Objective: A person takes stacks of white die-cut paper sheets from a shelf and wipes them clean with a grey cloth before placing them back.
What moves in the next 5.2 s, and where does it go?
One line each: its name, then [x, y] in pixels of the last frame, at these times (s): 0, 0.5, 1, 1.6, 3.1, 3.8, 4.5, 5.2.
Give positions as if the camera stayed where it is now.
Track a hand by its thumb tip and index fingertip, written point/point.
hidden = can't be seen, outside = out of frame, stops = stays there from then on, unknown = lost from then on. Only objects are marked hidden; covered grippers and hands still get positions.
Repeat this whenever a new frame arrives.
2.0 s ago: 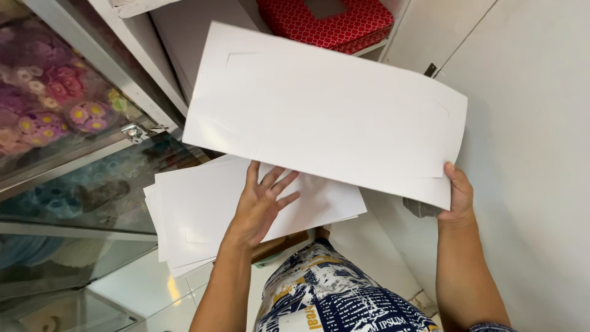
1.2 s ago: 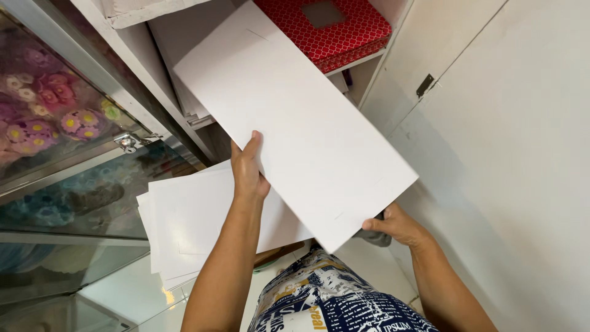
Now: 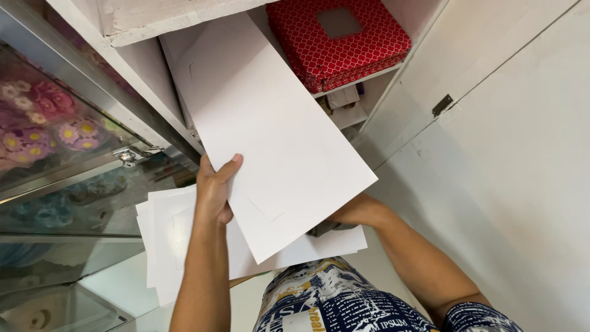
white die-cut paper sheet: [263, 129] [250, 135] [241, 133] [246, 118] [221, 71] [234, 94] stops
white die-cut paper sheet: [242, 247] [242, 247] [242, 247] [242, 247] [242, 247] [223, 251] [229, 257] [249, 242]
grey cloth: [328, 227] [350, 197] [336, 186] [315, 206] [271, 138] [301, 208] [295, 198] [225, 221]
left hand: [239, 159]/[223, 150] [215, 169]/[205, 151] [203, 168]/[199, 151] [213, 141]/[200, 140] [220, 158]/[227, 157] [182, 256]/[170, 248] [180, 253]/[157, 246] [189, 258]/[176, 248]
right hand: [309, 235]/[302, 199] [335, 203]/[321, 162] [318, 200]/[314, 147] [309, 210]/[305, 172] [256, 108]/[263, 118] [289, 208]/[294, 191] [287, 206]/[297, 185] [225, 248]/[214, 236]

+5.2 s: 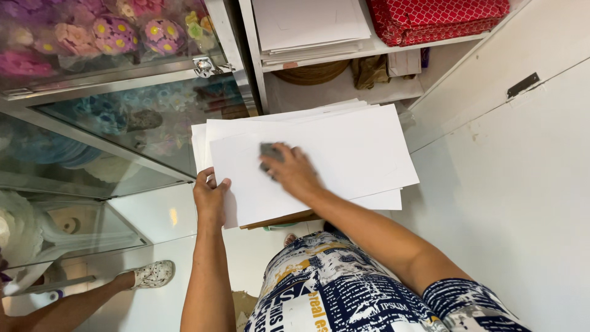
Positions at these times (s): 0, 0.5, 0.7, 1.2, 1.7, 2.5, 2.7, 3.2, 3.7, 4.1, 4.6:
grey cloth: [273, 155] [380, 114] [317, 118] [221, 150] [224, 155] [386, 109] [338, 123] [244, 207] [382, 158] [342, 168] [345, 138]
right hand: [268, 180]/[260, 166] [368, 123]/[372, 107] [312, 134]/[310, 115] [223, 170]/[209, 152] [227, 174]/[213, 157] [378, 121]/[383, 104] [336, 143]/[334, 125] [247, 228]/[231, 218] [376, 173]/[374, 156] [336, 189]/[331, 173] [341, 159]/[337, 143]

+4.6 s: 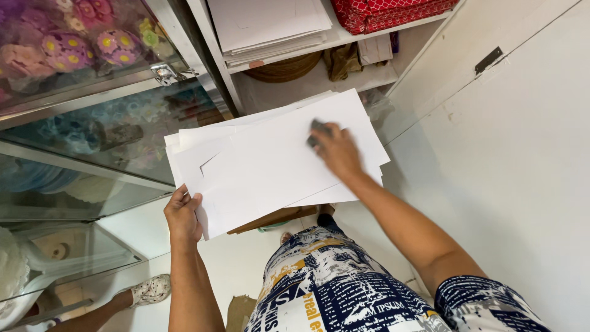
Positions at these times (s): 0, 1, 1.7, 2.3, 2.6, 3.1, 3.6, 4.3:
white die-cut paper sheet: [281, 162] [283, 161] [285, 160] [289, 157] [291, 159] [290, 157] [288, 161] [266, 154]
grey cloth: [319, 132] [298, 113] [256, 123] [224, 156] [211, 186] [212, 195] [324, 135] [404, 162]
left hand: [200, 197]/[192, 186] [201, 200]/[194, 188] [202, 199]/[196, 187] [207, 196]/[201, 184] [206, 196]/[201, 182] [206, 197]/[201, 182] [207, 197]/[201, 184] [176, 208]/[168, 196]
right hand: [317, 153]/[311, 138] [295, 128]/[290, 111] [255, 140]/[248, 122] [228, 173]/[217, 159] [222, 202]/[204, 191] [225, 213]/[204, 200] [322, 153]/[315, 137] [398, 142]/[395, 143]

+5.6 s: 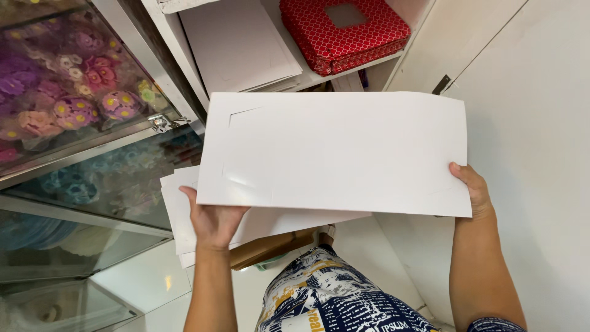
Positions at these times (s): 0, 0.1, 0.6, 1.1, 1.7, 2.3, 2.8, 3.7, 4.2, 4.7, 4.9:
white die-cut paper sheet: [336, 152] [337, 147] [326, 111] [285, 101] [261, 89] [248, 61] [241, 47] [243, 68] stops
white die-cut paper sheet: [267, 221] [267, 221] [267, 221] [267, 221] [267, 221] [267, 221] [267, 221] [267, 221] [216, 157] [221, 197] [194, 209]
grey cloth: [432, 214] [436, 217] [384, 211] [328, 205] [325, 204] [304, 151] [293, 114] [290, 121] [317, 187] [319, 196] [315, 188]
left hand: [181, 190]/[222, 165] [186, 181]/[227, 149] [313, 154]/[305, 135] [295, 171]/[270, 154] [234, 147]/[225, 135] [238, 150]/[235, 142] [233, 107]/[243, 112] [249, 140]/[248, 136] [204, 213]/[188, 205] [189, 215]/[174, 212] [175, 212]/[163, 212]
right hand: [451, 168]/[432, 168] [452, 173]/[432, 173] [400, 178]/[393, 168] [333, 173]/[322, 172] [321, 178]/[300, 197] [303, 127]/[298, 137] [284, 85]/[291, 98] [277, 95]/[279, 108] [314, 207]/[315, 191] [319, 230]/[311, 209] [316, 219]/[313, 207]

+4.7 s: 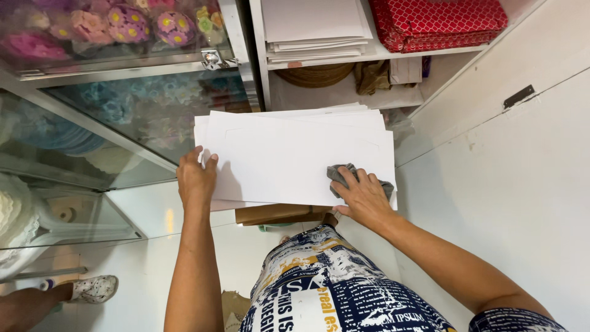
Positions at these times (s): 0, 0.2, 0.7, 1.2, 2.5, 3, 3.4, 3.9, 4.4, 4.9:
white die-cut paper sheet: [300, 160] [298, 156] [302, 154] [311, 157] [299, 151] [300, 155] [301, 150] [305, 150] [310, 151] [309, 156]
grey cloth: [348, 179] [348, 170] [358, 163] [283, 152] [274, 135] [370, 99] [279, 113] [222, 131] [218, 147] [283, 124]
left hand: [215, 162]/[201, 155] [203, 156]/[191, 152] [227, 175]/[223, 163] [236, 189]/[230, 175] [229, 194]/[223, 181] [231, 194]/[226, 182] [232, 191]/[227, 179] [236, 195]/[229, 182] [239, 192]/[234, 180] [234, 187]/[231, 178]
right hand: [338, 213]/[336, 190] [340, 202]/[339, 189] [354, 190]/[353, 173] [270, 171]/[271, 160] [274, 158]/[266, 146] [363, 109]/[364, 97] [275, 131]/[271, 117] [222, 151]/[211, 135] [222, 170]/[212, 158] [279, 142]/[276, 129]

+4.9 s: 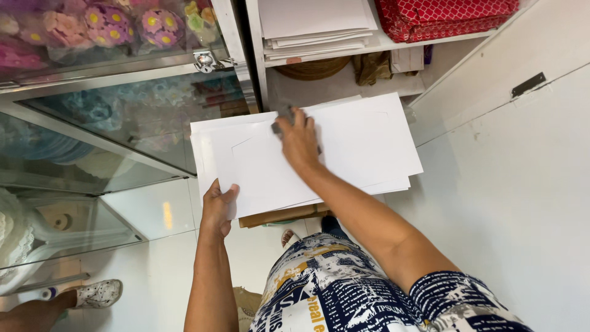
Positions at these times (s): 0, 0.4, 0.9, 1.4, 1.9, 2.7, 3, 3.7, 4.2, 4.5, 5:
grey cloth: [285, 120] [231, 173] [327, 125] [258, 191] [355, 154] [362, 165] [407, 150] [325, 137] [376, 97] [295, 121] [321, 101]
left hand: [237, 189]/[233, 179] [218, 184]/[230, 182] [222, 187]/[228, 185] [236, 183]/[234, 179] [237, 186]/[236, 181] [244, 187]/[238, 182] [245, 186]/[238, 180] [244, 188]/[238, 182] stops
right hand: [282, 139]/[278, 125] [239, 197]/[224, 184] [325, 150]/[321, 138] [270, 212]/[257, 212] [354, 175]/[345, 166] [357, 187]/[351, 173] [403, 169]/[401, 158] [325, 162]/[317, 150] [365, 120]/[365, 108] [295, 146]/[287, 136] [322, 119]/[313, 110]

